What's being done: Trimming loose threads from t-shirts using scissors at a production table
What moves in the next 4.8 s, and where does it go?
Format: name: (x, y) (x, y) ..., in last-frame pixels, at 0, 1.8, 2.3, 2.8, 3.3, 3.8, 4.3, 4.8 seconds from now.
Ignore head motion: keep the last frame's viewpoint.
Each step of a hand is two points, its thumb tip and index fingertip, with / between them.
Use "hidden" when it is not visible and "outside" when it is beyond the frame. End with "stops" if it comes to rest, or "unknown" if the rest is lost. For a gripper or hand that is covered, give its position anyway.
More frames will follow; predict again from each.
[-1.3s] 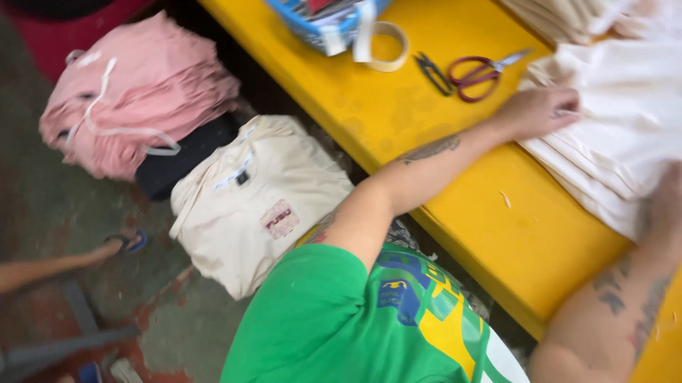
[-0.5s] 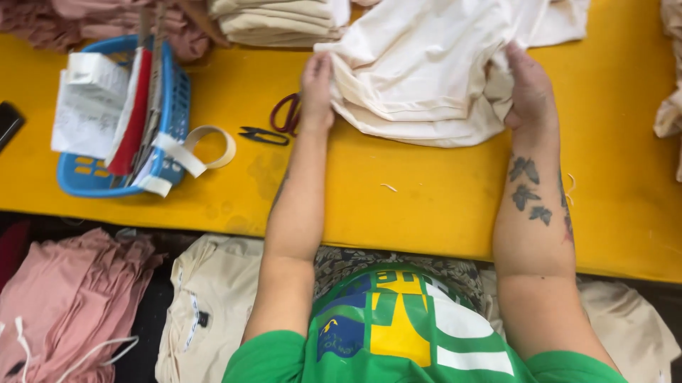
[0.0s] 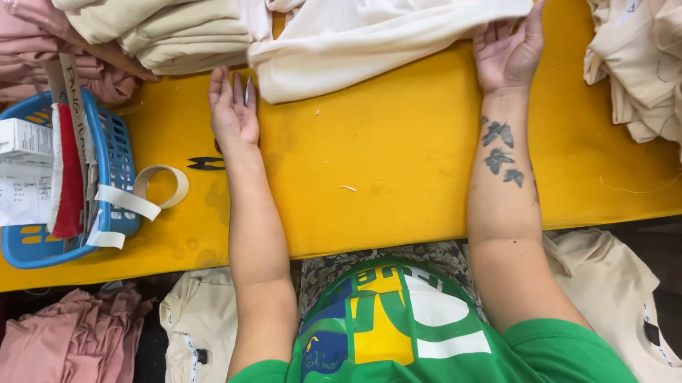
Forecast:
cream t-shirt: (389, 37) (378, 28) (372, 30) (365, 31) (374, 41) (362, 46) (371, 47) (376, 49)
left hand: (226, 80)/(216, 71) outside/(532, 366) outside (247, 57)/(241, 46) (246, 72)/(250, 83) (242, 78)/(247, 98) (230, 77)/(240, 99) (223, 80)/(227, 73)
right hand: (541, 2)/outside outside unknown

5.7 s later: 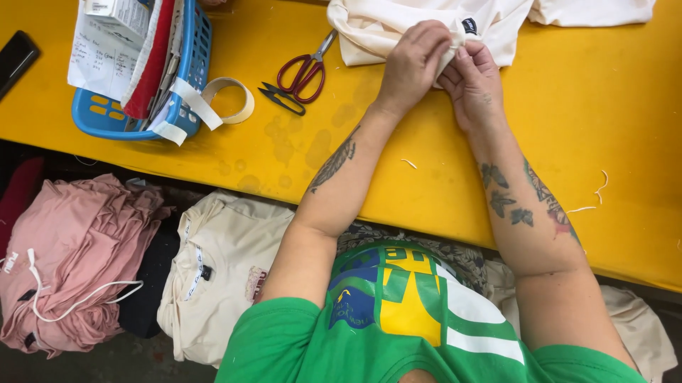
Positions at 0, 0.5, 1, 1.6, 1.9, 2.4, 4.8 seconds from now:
cream t-shirt: (453, 19) (458, 23) (427, 54) (442, 42) (456, 30) (406, 44) (354, 79)
black thread snips: (281, 98) (281, 98) (293, 106) (283, 104) (283, 99) hidden (251, 7)
left hand: (448, 43)/(448, 38) (445, 48)/(442, 48) (298, 69)/(281, 61) (283, 89)/(271, 84) (279, 112)/(271, 92) (324, 60)/(320, 39) outside
right hand: (460, 49)/(461, 49) (460, 50)/(461, 49) (446, 44)/(442, 52) (439, 56)/(446, 50) (435, 62)/(442, 57) (438, 57)/(452, 59) (440, 50)/(449, 49)

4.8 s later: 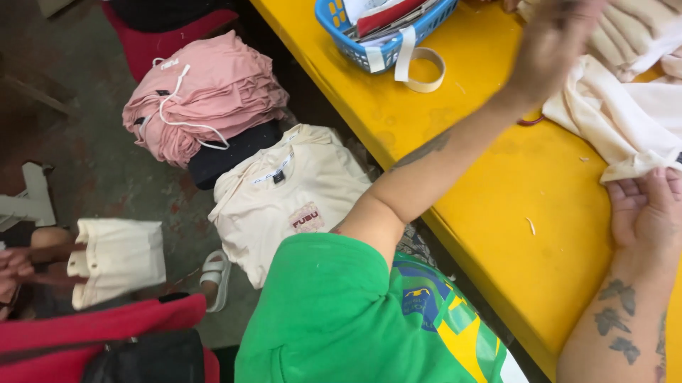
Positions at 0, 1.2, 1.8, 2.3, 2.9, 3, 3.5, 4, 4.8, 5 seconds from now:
cream t-shirt: (629, 122) outside outside outside (648, 115) (644, 114) (586, 99) stops
black thread snips: (565, 13) (664, 159) (671, 155) (667, 155) (550, 98) (550, 98) (550, 98) (559, 102) (381, 103) (393, 97)
roll of masking tape: (423, 70) (423, 70) (423, 70) (423, 70) (423, 70) (422, 58) (490, 79) stops
left hand: outside/(606, 17) (649, 167)/outside (655, 163)/outside (649, 165)/outside (520, 88)/(533, 54) (459, 86)/(464, 59) (438, 73)/(442, 62) (504, 117)/(508, 115) (372, 99)/(375, 103) (384, 94)/(393, 76)
right hand: (654, 165)/(664, 170) (681, 172)/outside outside outside (671, 165)/(675, 168) (678, 162)/(673, 175) (537, 145)/(539, 145) (393, 54)/(413, 52) (419, 80)/(424, 73) (420, 81)/(428, 70)

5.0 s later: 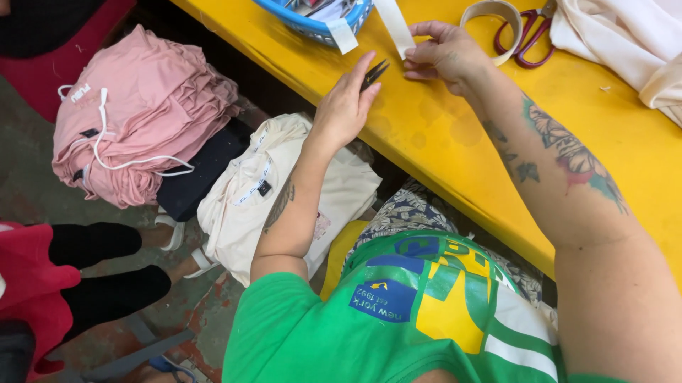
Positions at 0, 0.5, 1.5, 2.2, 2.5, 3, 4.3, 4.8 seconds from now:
cream t-shirt: (629, 43) (629, 43) (629, 43) (629, 43) outside outside outside outside
black thread snips: (373, 74) (395, 58) (421, 42) (579, 5) (593, 37) (586, 46) (626, 66) (633, 81)
long strip of white tape: (394, 27) (389, 27) (378, 16) stops
left hand: (372, 85)/(374, 58) (392, 67)/(393, 55) (428, 67)/(422, 54) (632, 29)/(633, 28) (665, 61)/(665, 52) (665, 60)/(664, 53) (665, 67)/outside outside
right hand: (405, 53)/(410, 35) (405, 56)/(422, 27) (438, 50)/(446, 26) outside (681, 60)/(675, 56) (660, 66)/(665, 64) outside outside

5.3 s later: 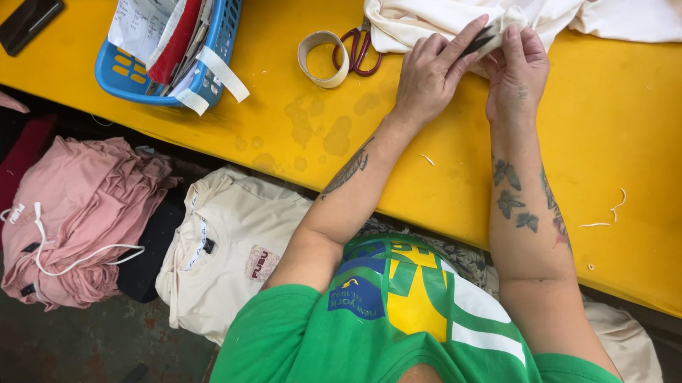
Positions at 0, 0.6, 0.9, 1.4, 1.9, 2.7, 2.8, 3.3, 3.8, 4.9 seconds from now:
cream t-shirt: (501, 19) (502, 21) (501, 15) (419, 19) (395, 18) (412, 16) (436, 10) (513, 17) stops
black thread snips: (476, 44) (477, 43) (479, 33) (475, 36) (445, 34) (452, 11) (455, 17) (461, 35) (463, 31) (455, 23)
left hand: (473, 56)/(479, 21) (475, 54)/(485, 21) (470, 48)/(480, 17) (475, 45)/(476, 30) (453, 37)/(453, 17) (459, 18)/outside (459, 28)/outside (462, 48)/(465, 13) (459, 43)/(463, 12) (455, 40)/(458, 10)
right hand: (510, 27)/(504, 27) (508, 29)/(499, 36) (506, 27)/(493, 32) (468, 42)/(462, 41) (446, 33)/(443, 31) (487, 32)/(477, 26) (488, 28)/(489, 15) (489, 28)/(496, 11) (480, 28)/(485, 13) (504, 20)/(507, 18)

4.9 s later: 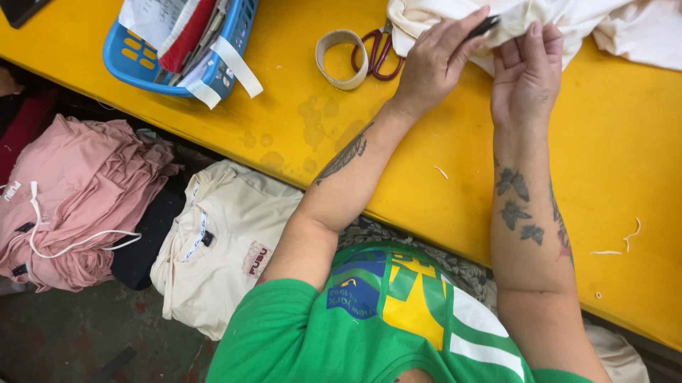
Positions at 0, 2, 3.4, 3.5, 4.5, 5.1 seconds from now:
cream t-shirt: (543, 21) (457, 40) (589, 66) (590, 68) (563, 77) (575, 75)
black thread snips: (483, 27) (446, 17) (423, 39) (421, 42) (387, 85) (376, 47)
left hand: (481, 44)/(488, 12) (463, 22)/(459, 19) (435, 56)/(431, 26) (435, 43)/(430, 16) (393, 97)/(402, 89) (377, 60)/(375, 51)
right hand: (533, 27)/(536, 26) (457, 40)/(455, 38) (472, 64)/(468, 56) (474, 66)/(469, 58) outside (661, 177)/outside

